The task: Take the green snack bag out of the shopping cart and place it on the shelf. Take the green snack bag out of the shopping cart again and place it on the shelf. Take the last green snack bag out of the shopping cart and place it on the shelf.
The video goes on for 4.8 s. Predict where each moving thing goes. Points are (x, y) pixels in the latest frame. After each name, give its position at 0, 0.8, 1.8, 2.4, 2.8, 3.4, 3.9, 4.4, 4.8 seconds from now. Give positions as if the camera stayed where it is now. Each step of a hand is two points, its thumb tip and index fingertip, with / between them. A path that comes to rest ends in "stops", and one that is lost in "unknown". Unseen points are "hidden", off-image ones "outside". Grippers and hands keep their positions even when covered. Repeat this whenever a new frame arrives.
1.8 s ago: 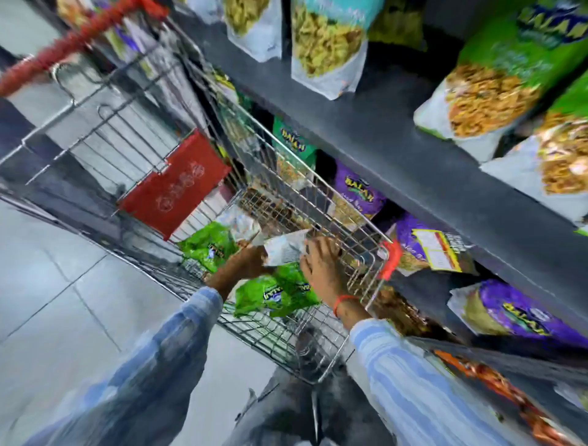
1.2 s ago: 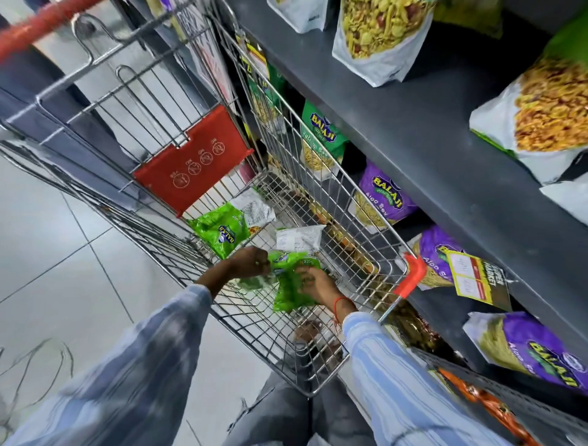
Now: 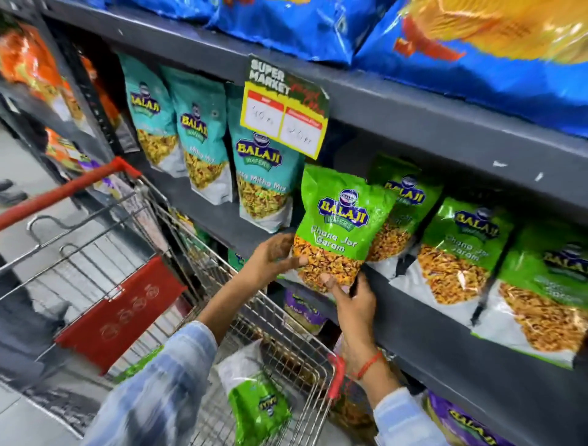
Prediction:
green Balaji snack bag: (335, 230) (341, 219) stops
green Balaji snack bag: (253, 394) (254, 390) (249, 367) (296, 295) (380, 262) (382, 252) stops
green Balaji snack bag: (142, 364) (142, 364) (142, 364) (142, 364) (142, 364) (142, 364) (142, 364) (161, 356) (173, 329)
left hand: (307, 266)/(305, 246) (241, 352)/(233, 358) (227, 369)/(229, 362) (229, 263)/(260, 280) (348, 300)/(339, 260) (349, 317)/(337, 288) (209, 361)/(203, 363) (158, 371)/(160, 380) (183, 328)/(182, 332)
right hand: (323, 275)/(336, 270) (262, 354)/(263, 349) (276, 356)/(266, 355) (292, 355)/(304, 330) (365, 306)/(382, 296) (394, 310)/(424, 298) (232, 346)/(239, 330) (206, 354)/(207, 339) (204, 366)/(215, 322)

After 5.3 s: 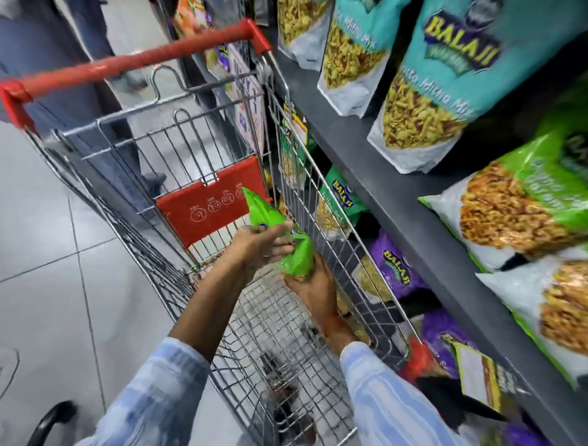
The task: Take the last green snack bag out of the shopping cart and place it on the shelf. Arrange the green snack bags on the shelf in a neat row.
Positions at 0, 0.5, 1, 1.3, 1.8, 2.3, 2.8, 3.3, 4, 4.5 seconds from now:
green Balaji snack bag: (551, 308) (551, 308) (551, 308) (551, 308) (551, 308) (551, 308) (551, 308) outside outside outside
green Balaji snack bag: (280, 237) (434, 254) outside outside outside outside outside outside stops
left hand: (282, 217)/(291, 231) (344, 306)/(348, 255) outside outside outside outside outside outside outside outside
right hand: (279, 279)/(304, 254) (376, 314)/(395, 282) outside outside outside outside outside outside outside outside

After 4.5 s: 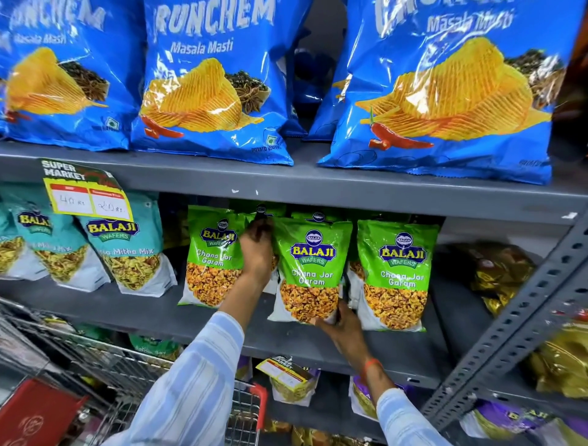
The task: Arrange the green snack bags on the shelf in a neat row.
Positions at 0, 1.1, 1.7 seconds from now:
green Balaji snack bag: (214, 257) (214, 257) (239, 258)
left hand: (272, 229)/(276, 221) (244, 275)/(216, 262) (226, 281)/(220, 279)
right hand: (314, 321)/(325, 308) (273, 296)/(281, 280) (236, 306)/(253, 288)

